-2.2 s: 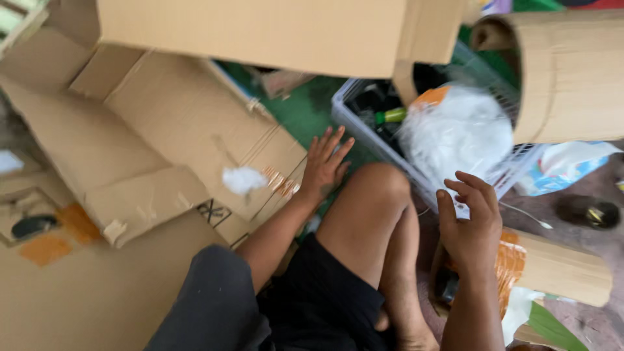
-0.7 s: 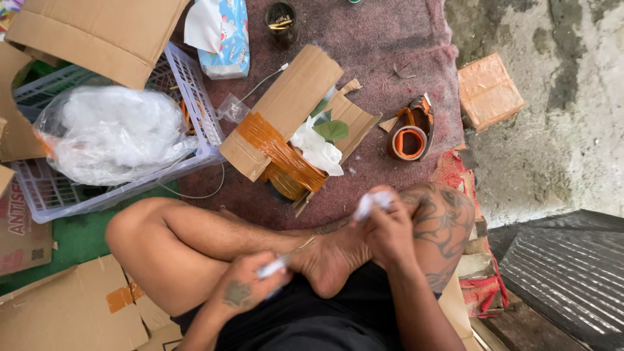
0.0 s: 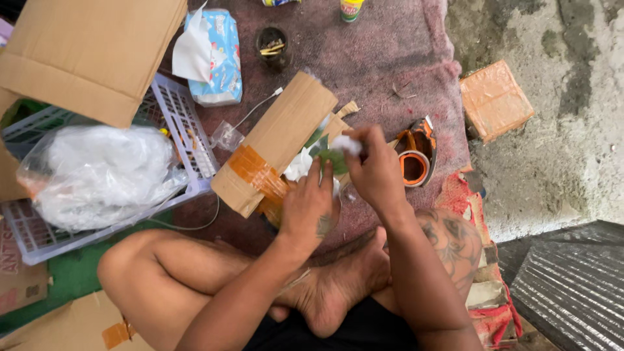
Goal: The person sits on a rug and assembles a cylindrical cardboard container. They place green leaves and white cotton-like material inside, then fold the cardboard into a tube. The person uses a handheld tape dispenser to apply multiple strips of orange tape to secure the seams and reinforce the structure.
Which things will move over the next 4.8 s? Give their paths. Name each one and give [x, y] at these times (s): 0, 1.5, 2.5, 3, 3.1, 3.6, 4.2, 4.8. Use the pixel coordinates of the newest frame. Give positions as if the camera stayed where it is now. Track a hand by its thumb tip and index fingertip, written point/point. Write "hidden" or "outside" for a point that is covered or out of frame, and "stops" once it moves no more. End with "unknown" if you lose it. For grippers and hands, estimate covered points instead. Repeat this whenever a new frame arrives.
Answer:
white cotton tuft: hidden [312, 192] [309, 147] [310, 149] [307, 148] [302, 163] [306, 194] [339, 128]
left hand: [332, 199]/[326, 161] [281, 183]/[283, 184] [297, 180]/[306, 160] [293, 183]/[300, 162] [293, 182]/[298, 158] [295, 183]/[297, 161] [290, 180]/[294, 183] [309, 181]/[321, 153]
right hand: [346, 149]/[353, 134] [339, 183]/[335, 178] [315, 152]/[320, 144] [311, 153]/[314, 142] [311, 153]/[309, 142] [313, 160]/[305, 144] [306, 196]/[301, 181] [354, 141]/[353, 135]

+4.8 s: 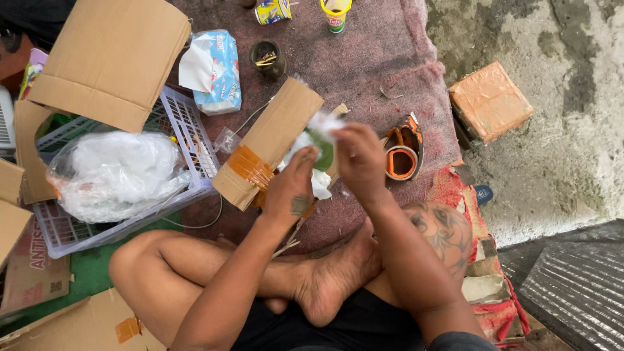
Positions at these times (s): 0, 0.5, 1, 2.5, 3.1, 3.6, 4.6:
white cotton tuft: [325, 125] [311, 133] [308, 143] [313, 138] [318, 144] stops
left hand: [304, 179]/[315, 152] [309, 178]/[317, 161] [301, 177]/[301, 163] [313, 163]/[308, 150] [314, 175]/[319, 142] [317, 175]/[322, 149] [283, 263]/[281, 234]
right hand: [341, 137]/[339, 131] [319, 141]/[313, 134] [318, 142]/[311, 131] [326, 160]/[329, 147] [331, 164]/[329, 149] [338, 167]/[340, 157] [330, 160]/[325, 142]

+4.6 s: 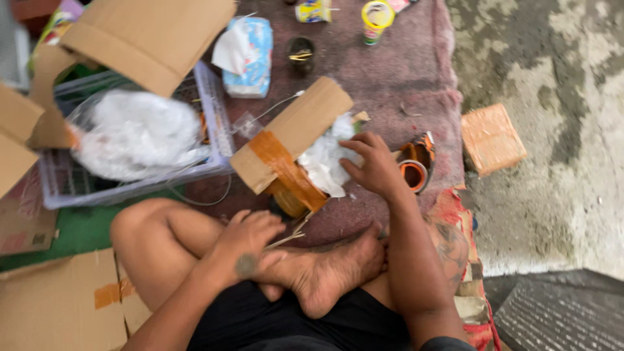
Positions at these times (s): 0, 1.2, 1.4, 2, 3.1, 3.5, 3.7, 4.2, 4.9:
white cotton tuft: hidden hidden hidden hidden [277, 181] [353, 153] [398, 144] [356, 145] [347, 132]
left hand: [281, 253]/[283, 224] [173, 158]/[119, 127] [170, 151]/[112, 125] [173, 159]/[145, 126] [294, 189]/[289, 172] [345, 154]/[338, 135] [343, 172]/[342, 140] [340, 167]/[340, 130] [329, 185]/[345, 141]
right hand: [344, 162]/[342, 144] [379, 120]/[385, 115] [303, 119]/[305, 111] [211, 143]/[215, 144] [298, 184]/[295, 176] [372, 154]/[370, 153] [402, 151]/[405, 143] [359, 139]/[366, 141] [342, 168]/[369, 165]

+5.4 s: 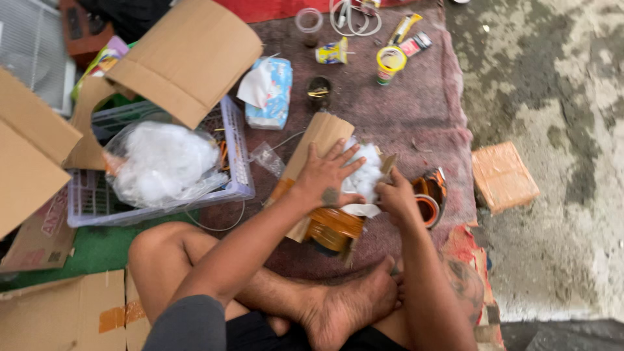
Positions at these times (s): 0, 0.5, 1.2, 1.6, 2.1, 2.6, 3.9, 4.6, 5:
taped cardboard plant package: [330, 185] [328, 185] [311, 190] [307, 210] [338, 232] [334, 231] [330, 239] [315, 240] [295, 238]
curved cardboard sheet: [187, 60] [187, 60] [205, 41] [344, 93] [342, 136] [346, 151] [347, 158] [338, 157] [325, 160]
left hand: [363, 202]/[364, 159] [390, 195]/[378, 154] [396, 189]/[383, 146] [390, 180]/[381, 138] [358, 158]/[351, 123] [349, 160]/[344, 128] [339, 163]/[336, 138] [320, 146]/[313, 121] [276, 139]/[269, 115]
right hand: [376, 185]/[378, 168] [375, 94]/[385, 83] [270, 56]/[267, 54] [426, 131]/[402, 122] [422, 171]/[402, 178] [413, 191]/[388, 202] [395, 195]/[372, 199] [389, 196]/[378, 193] [382, 197]/[381, 190]

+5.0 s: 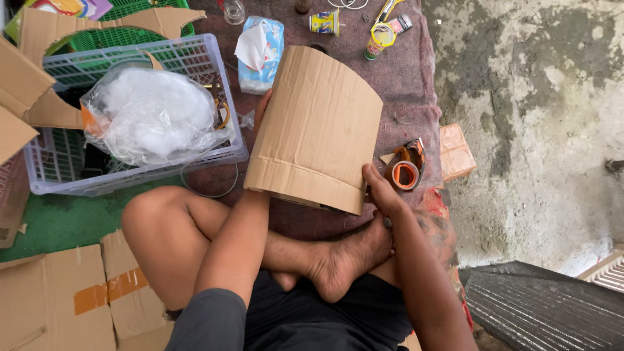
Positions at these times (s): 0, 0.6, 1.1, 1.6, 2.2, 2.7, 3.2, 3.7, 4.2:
curved cardboard sheet: [317, 129] [302, 131] [304, 139] [310, 139] [323, 130] [370, 106] [382, 100] [397, 111] [380, 101]
left hand: [277, 103]/[270, 78] [262, 130]/[266, 116] [261, 134]/[266, 119] [263, 132]/[270, 117] [269, 129]/[278, 114] [301, 135]/[322, 120] [301, 147]/[318, 130] [315, 169]/[328, 139] [292, 162]/[306, 124]
right hand: [366, 166]/[361, 161] [354, 164]/[348, 159] [353, 173]/[348, 168] [355, 173]/[348, 164] [378, 174]/[361, 158] [439, 166]/[409, 150] [464, 162]/[432, 142] [467, 173]/[432, 138] [446, 163]/[408, 128]

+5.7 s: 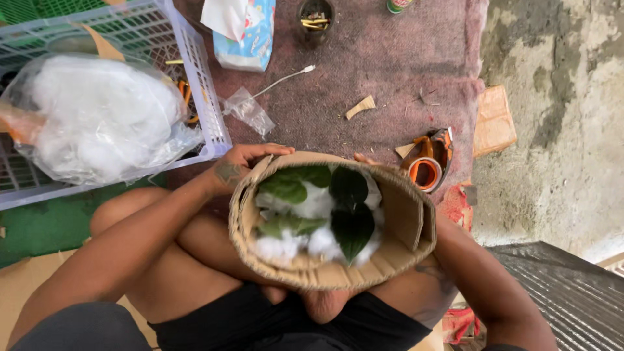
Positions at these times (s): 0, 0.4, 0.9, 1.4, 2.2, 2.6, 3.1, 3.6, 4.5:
taped cardboard plant package: [322, 216] [323, 200] [328, 193] [320, 193] [328, 188] [339, 154] [328, 239] [264, 312] hidden
curved cardboard sheet: [333, 222] [333, 206] [337, 197] [325, 196] [337, 190] [347, 166] [347, 242] [309, 239] [315, 137]
left hand: [274, 176]/[287, 153] [257, 144]/[283, 148] [272, 140]/[279, 143] [280, 141]/[282, 143] [281, 137]/[294, 134] [276, 119]/[296, 122] [267, 148]/[279, 157] [287, 169]/[287, 110] [358, 112]/[369, 82]
right hand: [375, 181]/[357, 167] [374, 176]/[357, 162] [383, 172]/[365, 158] [369, 177]/[351, 163] [384, 171]/[364, 156] [401, 145]/[378, 127] [402, 181]/[392, 173] [391, 260]/[395, 251] [305, 175]/[316, 156]

